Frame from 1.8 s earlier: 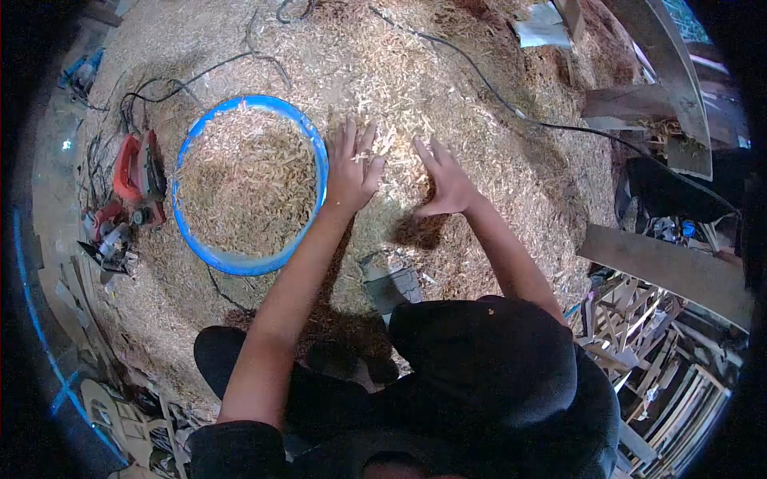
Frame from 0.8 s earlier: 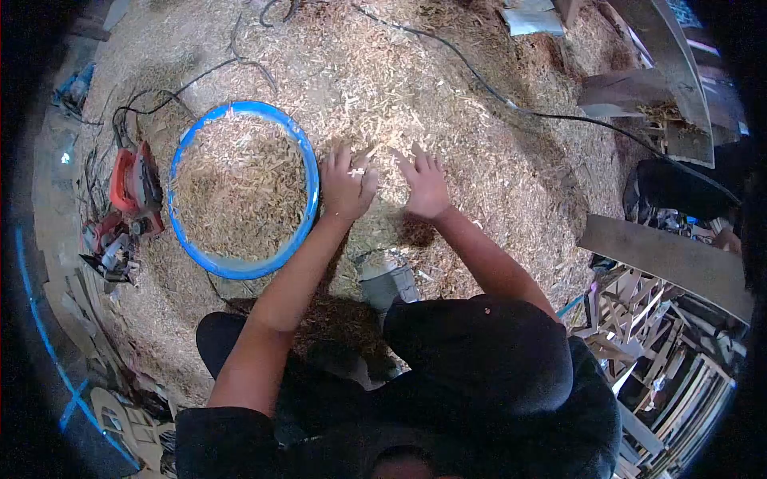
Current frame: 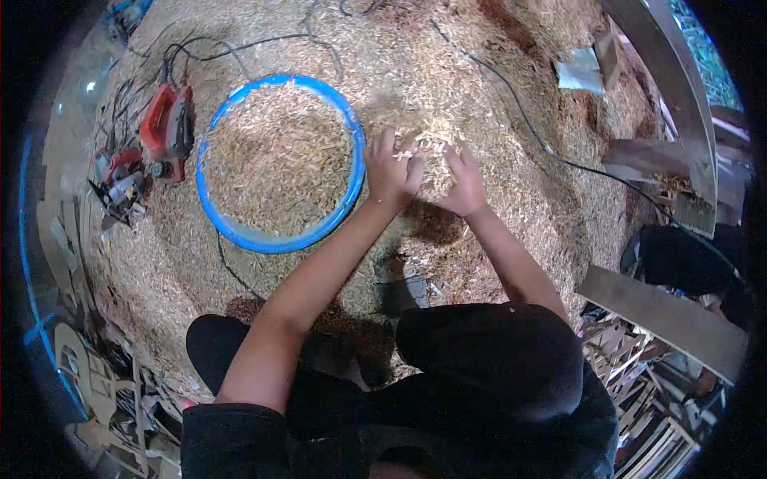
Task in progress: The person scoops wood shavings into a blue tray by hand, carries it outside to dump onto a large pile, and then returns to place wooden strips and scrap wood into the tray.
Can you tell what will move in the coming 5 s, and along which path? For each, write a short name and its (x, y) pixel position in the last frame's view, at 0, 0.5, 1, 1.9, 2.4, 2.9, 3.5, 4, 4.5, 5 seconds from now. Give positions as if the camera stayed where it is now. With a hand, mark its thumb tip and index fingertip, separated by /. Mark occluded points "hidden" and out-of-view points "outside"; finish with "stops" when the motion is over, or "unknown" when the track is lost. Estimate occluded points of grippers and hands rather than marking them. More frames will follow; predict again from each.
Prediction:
handful of wood shavings: (429, 158) (316, 126) (266, 149) (268, 162) hidden hidden hidden hidden hidden hidden
left hand: (419, 158)/(414, 139) (301, 138)/(286, 120) (253, 158)/(241, 149) (270, 181)/(239, 164) (263, 183)/(238, 165) (251, 176)/(232, 164) (245, 184)/(230, 164) (288, 165)/(253, 129) (409, 185)/(405, 157) (406, 186)/(400, 155)
right hand: (422, 188)/(442, 144) (332, 165)/(318, 110) (289, 186)/(256, 128) (289, 168)/(277, 128) (280, 172)/(265, 132) (307, 145)/(298, 108) (344, 143)/(342, 99) (394, 162)/(400, 134) (450, 161)/(454, 140) (439, 228)/(469, 198)

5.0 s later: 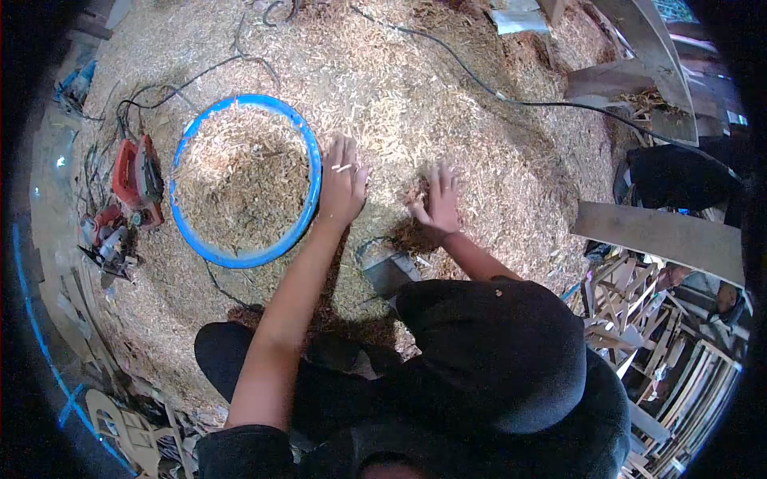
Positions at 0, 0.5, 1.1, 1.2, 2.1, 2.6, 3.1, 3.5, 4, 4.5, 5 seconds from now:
handful of wood shavings: hidden hidden (370, 159) (370, 163) (249, 134) (203, 182) (208, 185) hidden hidden hidden hidden
left hand: (366, 169)/(352, 141) (355, 152)/(340, 122) (356, 163)/(355, 145) (357, 163)/(356, 147) (243, 142)/(232, 129) (203, 191)/(194, 176) (199, 198)/(188, 182) (191, 206)/(180, 192) (195, 208)/(187, 195) (201, 221)/(189, 206) (196, 240)/(185, 233)
right hand: (413, 201)/(434, 163) (384, 139)/(387, 106) (374, 171)/(381, 143) (375, 172)/(381, 145) (264, 140)/(261, 110) (211, 187)/(199, 161) (229, 184)/(205, 154) (246, 173)/(230, 140) (260, 157)/(249, 124) (224, 168)/(206, 149) (272, 136)/(259, 108)

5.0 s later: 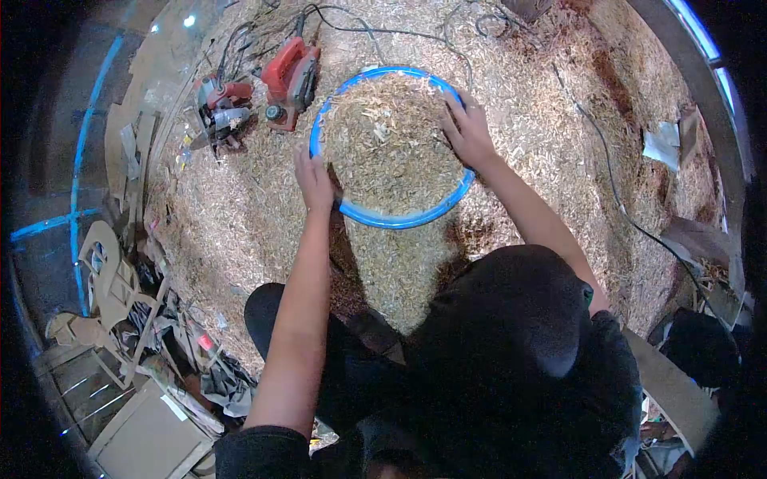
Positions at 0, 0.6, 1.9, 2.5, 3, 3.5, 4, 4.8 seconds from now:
round blue plastic tray: (393, 147) (392, 149) (395, 146) (397, 146) (400, 145) (403, 137) (405, 125) hidden
right hand: (443, 120)/(446, 92) (448, 144)/(469, 110) (450, 148)/(475, 118) (457, 149)/(480, 118) (460, 149)/(478, 117) (463, 147)/(484, 108) (470, 145)/(499, 99) unknown

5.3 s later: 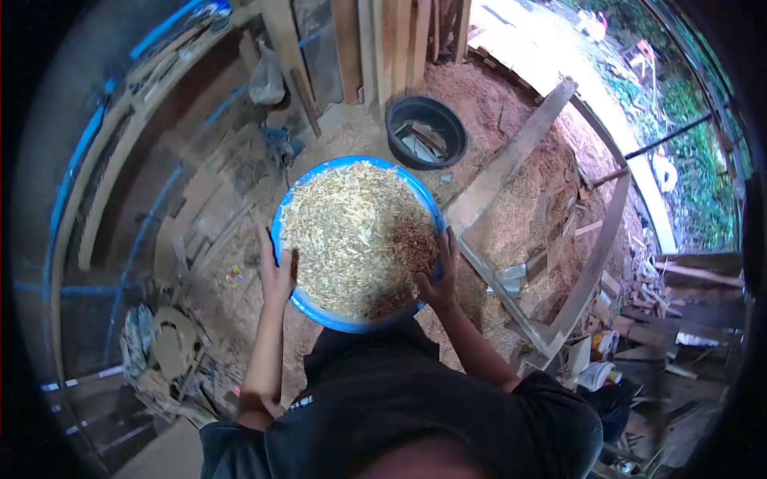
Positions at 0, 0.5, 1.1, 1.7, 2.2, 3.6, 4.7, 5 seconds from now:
round blue plastic tray: (358, 244) (400, 121) (422, 56) (471, 14) (511, 24) outside outside outside
left hand: (287, 247)/(262, 223) (352, 114)/(336, 86) (382, 60)/(367, 41) (441, 5)/outside (492, 16)/(478, 9) outside outside outside
right hand: (415, 273)/(443, 232) (429, 157)/(464, 128) (452, 72)/(481, 60) (498, 28)/(518, 28) (526, 43)/(538, 37) outside outside outside

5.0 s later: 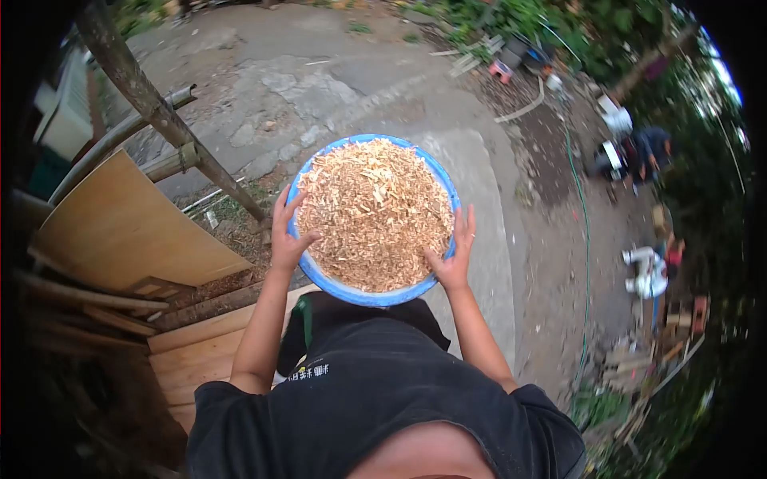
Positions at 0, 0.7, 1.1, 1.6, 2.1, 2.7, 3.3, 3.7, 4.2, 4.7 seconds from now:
round blue plastic tray: (374, 220) (381, 76) (322, 39) (233, 15) (201, 6) (169, 5) (154, 5) (142, 7) (139, 3) (134, 1)
left hand: (325, 235)/(306, 192) (348, 94)/(322, 80) (297, 57)/(273, 56) (218, 27)/(201, 32) (193, 19)/(179, 25) (159, 15)/(151, 19) (148, 12)/(140, 17) (136, 14)/(128, 18) (132, 10)/(127, 12) (128, 8)/(124, 10)
right hand: (418, 250)/(457, 208) (426, 94)/(440, 59) (360, 40)/(362, 13) (262, 7)/outside outside outside outside (153, 1)/outside outside outside

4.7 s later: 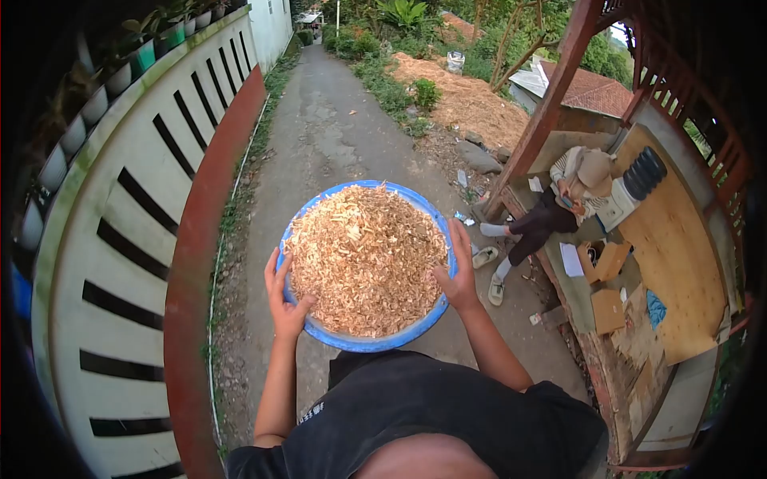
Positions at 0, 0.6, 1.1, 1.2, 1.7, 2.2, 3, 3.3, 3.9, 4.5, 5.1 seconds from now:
round blue plastic tray: (368, 266) (393, 135) (410, 77) (418, 74) (444, 60) (450, 52) (462, 46) (464, 46) (471, 43) (467, 42) (456, 44)
left hand: (320, 300)/(291, 258) (361, 146)/(354, 125) (386, 82)/(382, 74) (395, 78)/(392, 70) (426, 56)/(426, 51) (435, 49)/(433, 45) (449, 45)/(448, 39) (453, 45)/(451, 39) (460, 42)/(459, 37) (459, 42)/(456, 38) (448, 42)/(447, 39)
right hand: (429, 274)/(452, 226) (422, 157)/(444, 132) (432, 87)/(448, 77) (438, 84)/(453, 75) (460, 74)/(475, 68) (467, 61)/(477, 56) (477, 54)/(484, 50) (479, 52)/(484, 48) (483, 48)/(488, 45) (479, 47)/(482, 44) (466, 49)/(470, 48)

